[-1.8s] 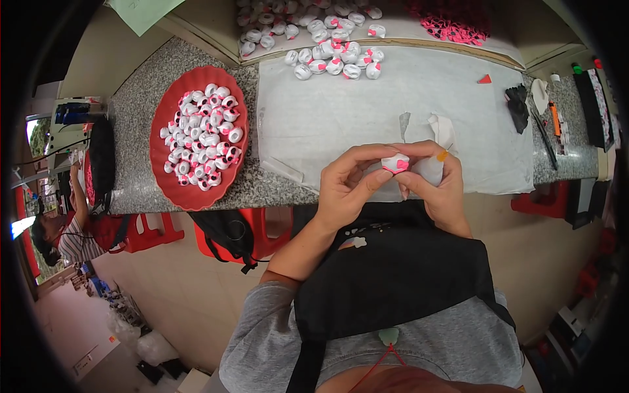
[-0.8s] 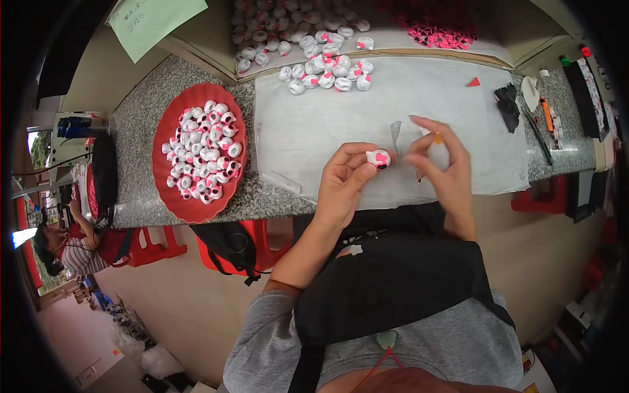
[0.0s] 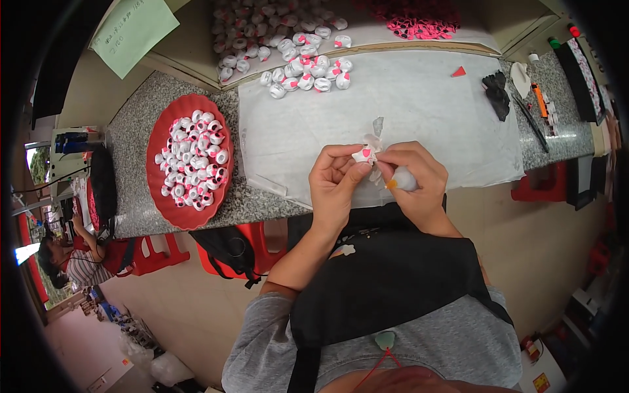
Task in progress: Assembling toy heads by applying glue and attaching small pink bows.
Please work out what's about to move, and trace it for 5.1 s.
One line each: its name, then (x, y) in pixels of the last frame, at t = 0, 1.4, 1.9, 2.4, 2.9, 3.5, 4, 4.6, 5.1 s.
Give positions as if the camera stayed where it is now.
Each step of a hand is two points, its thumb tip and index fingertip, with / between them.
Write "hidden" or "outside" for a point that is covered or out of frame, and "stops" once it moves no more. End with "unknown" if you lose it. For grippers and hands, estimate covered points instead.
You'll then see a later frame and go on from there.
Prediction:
translucent glue bottle with orange nozzle: (404, 180) (444, 144) (452, 170) (424, 197) (425, 200) (424, 200) (424, 200) (422, 200) (427, 190)
white toy head with pink bow: (343, 82) (340, 93) (355, 150) (355, 152) (358, 154) (361, 155) (358, 153) (364, 158) (356, 153)
folded white tissue: (374, 147) (419, 119) stops
left hand: (365, 165)/(357, 149) (343, 103)/(345, 85) (361, 167)/(357, 139) (361, 167)/(350, 136) unknown
right hand: (382, 164)/(384, 155) (442, 156)/(438, 129) (445, 179)/(464, 158) (401, 216)/(434, 190) (402, 217)/(435, 192) unknown

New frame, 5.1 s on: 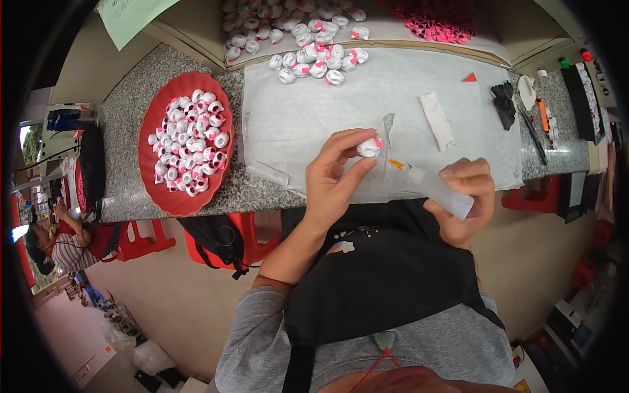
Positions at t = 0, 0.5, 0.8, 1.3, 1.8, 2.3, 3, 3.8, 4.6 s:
translucent glue bottle with orange nozzle: (440, 192) (411, 10) (408, 9) (452, 135) (438, 167) (430, 162) (425, 172) (427, 175) (437, 172)
white toy head with pink bow: (370, 147) (322, 141) (316, 144) (351, 145) (378, 155) (381, 160) (388, 168) (391, 168) (403, 169)
small pink and black toy glasses: hidden hidden hidden (413, 137) (389, 173) (383, 167) (389, 176) (390, 176) hidden
left hand: (372, 163)/(370, 133) (329, 156)/(315, 123) (324, 161)/(309, 128) (354, 161)/(342, 128) (377, 170)/(374, 142) (380, 174)/(379, 147) (380, 180)/(385, 157) (383, 179)/(386, 155) (394, 179)/(396, 161)
right hand: (423, 199)/(452, 181) (409, 18)/(417, 12) (406, 19)/(412, 9) (419, 136)/(418, 124) (402, 174)/(410, 167) (396, 168)/(403, 163) (389, 178)/(392, 156) (395, 180)/(393, 157) (407, 180)/(405, 157)

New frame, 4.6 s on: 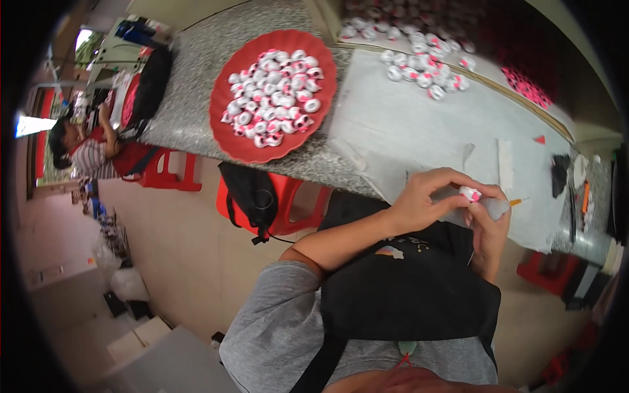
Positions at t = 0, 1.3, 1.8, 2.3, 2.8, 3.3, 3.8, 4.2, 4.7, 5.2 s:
translucent glue bottle with orange nozzle: (495, 207) (494, 190) (486, 189) (496, 198) (523, 224) (494, 238) stops
white toy head with pink bow: (471, 194) (298, 80) hidden hidden hidden hidden hidden hidden hidden hidden
white toy head with pink bow: (435, 92) (435, 92) (435, 92) (439, 101) (455, 168) stops
left hand: (461, 199)/(469, 184) (295, 89)/(300, 75) (396, 102)/(412, 83) (437, 112)/(437, 102) (451, 179)/(451, 149) (449, 185)/(448, 152) (448, 184)/(448, 152) (449, 185)/(448, 153) (450, 188)/(450, 155) (448, 188)/(452, 161)
right hand: (469, 205)/(473, 185) (482, 195)/(495, 165) (477, 202)/(489, 173) (493, 207)/(496, 180) (516, 229)/(538, 217) (466, 243)/(508, 238) (469, 242)/(504, 236) (473, 240)/(507, 237) unknown

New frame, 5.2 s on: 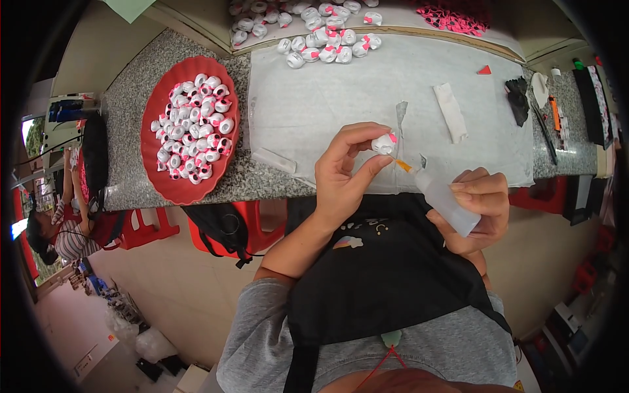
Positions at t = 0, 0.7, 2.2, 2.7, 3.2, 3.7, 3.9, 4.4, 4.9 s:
translucent glue bottle with orange nozzle: (448, 202) (439, 1) (444, 161) (438, 159) (431, 169) (432, 171) (432, 169) stops
white toy head with pink bow: (384, 142) (348, 127) (388, 149) (392, 154) (394, 165) (397, 171) (398, 166) (396, 159) (393, 159)
left hand: (387, 162)/(380, 132) (353, 141)/(345, 112) (386, 162)/(383, 137) (391, 171)/(388, 144) (385, 177)/(387, 154) (386, 178)/(390, 162) (388, 176)/(392, 154) (389, 173)/(389, 149) (389, 171)/(389, 148)
right hand: (424, 214)/(460, 201) (432, 10)/outside (413, 169)/(420, 164) (407, 165)/(415, 161) (396, 180)/(399, 143) (397, 181)/(402, 157) (400, 176)/(403, 153) (404, 172)/(401, 149) (402, 171)/(399, 150)

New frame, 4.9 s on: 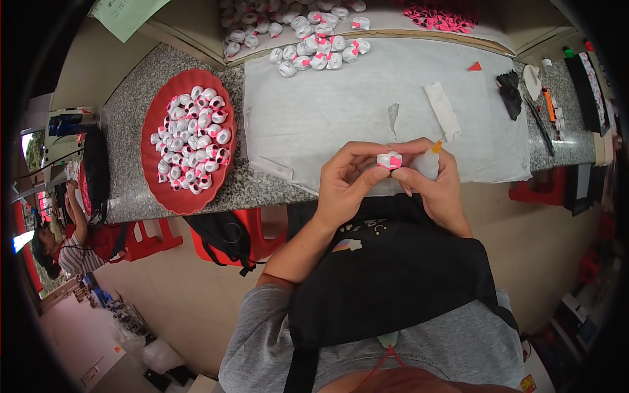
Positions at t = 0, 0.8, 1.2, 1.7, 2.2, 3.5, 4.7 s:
translucent glue bottle with orange nozzle: (427, 164) (425, 160) (429, 146) (447, 150) (475, 165) hidden (441, 190)
white toy head with pink bow: (334, 61) (334, 61) (334, 61) (338, 67) (372, 145) stops
left hand: (386, 172)/(385, 150) (384, 168)/(383, 147) (254, 110)/(246, 90) (341, 80)/(343, 64) (373, 157)/(370, 134) (372, 163)/(362, 129) (373, 163)/(364, 133)
right hand: (399, 172)/(395, 151) (396, 168)/(393, 144) (412, 158)/(415, 114) (443, 159)/(440, 128) (465, 177)/(487, 152) unknown

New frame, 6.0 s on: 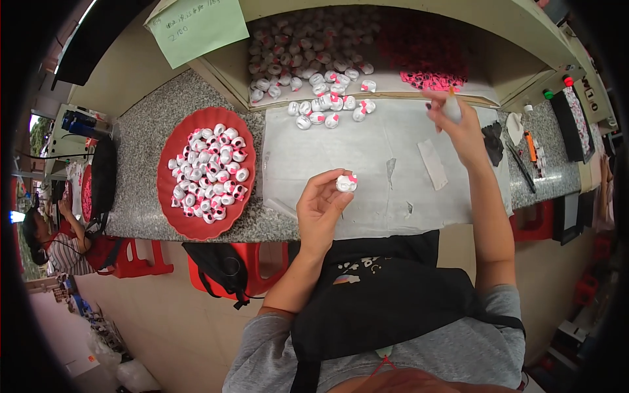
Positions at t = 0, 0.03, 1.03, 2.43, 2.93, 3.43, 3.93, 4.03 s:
translucent glue bottle with orange nozzle: (452, 108) (456, 121) (422, 200) (414, 211) (414, 202) (422, 197) (420, 200) (411, 198)
white toy head with pink bow: (347, 183) (349, 182) (380, 198) (385, 211) (386, 200) (392, 197) (392, 204) (371, 196)
small pink and black toy glasses: (429, 106) (431, 118) (382, 205) (385, 217) hidden hidden hidden hidden
left hand: (350, 195)/(340, 171) (353, 195)/(342, 171) (373, 207)/(375, 187) (378, 220)/(380, 202) (378, 212)/(380, 194) (388, 211)/(391, 195) (384, 214)/(388, 199) (358, 204)/(359, 188)
right hand: (432, 113)/(428, 105) (432, 125)/(429, 116) (394, 209)/(398, 204) (388, 219)/(385, 200) (388, 207)/(385, 190) (397, 204)/(396, 188) (396, 210)/(395, 192) (389, 207)/(383, 184)

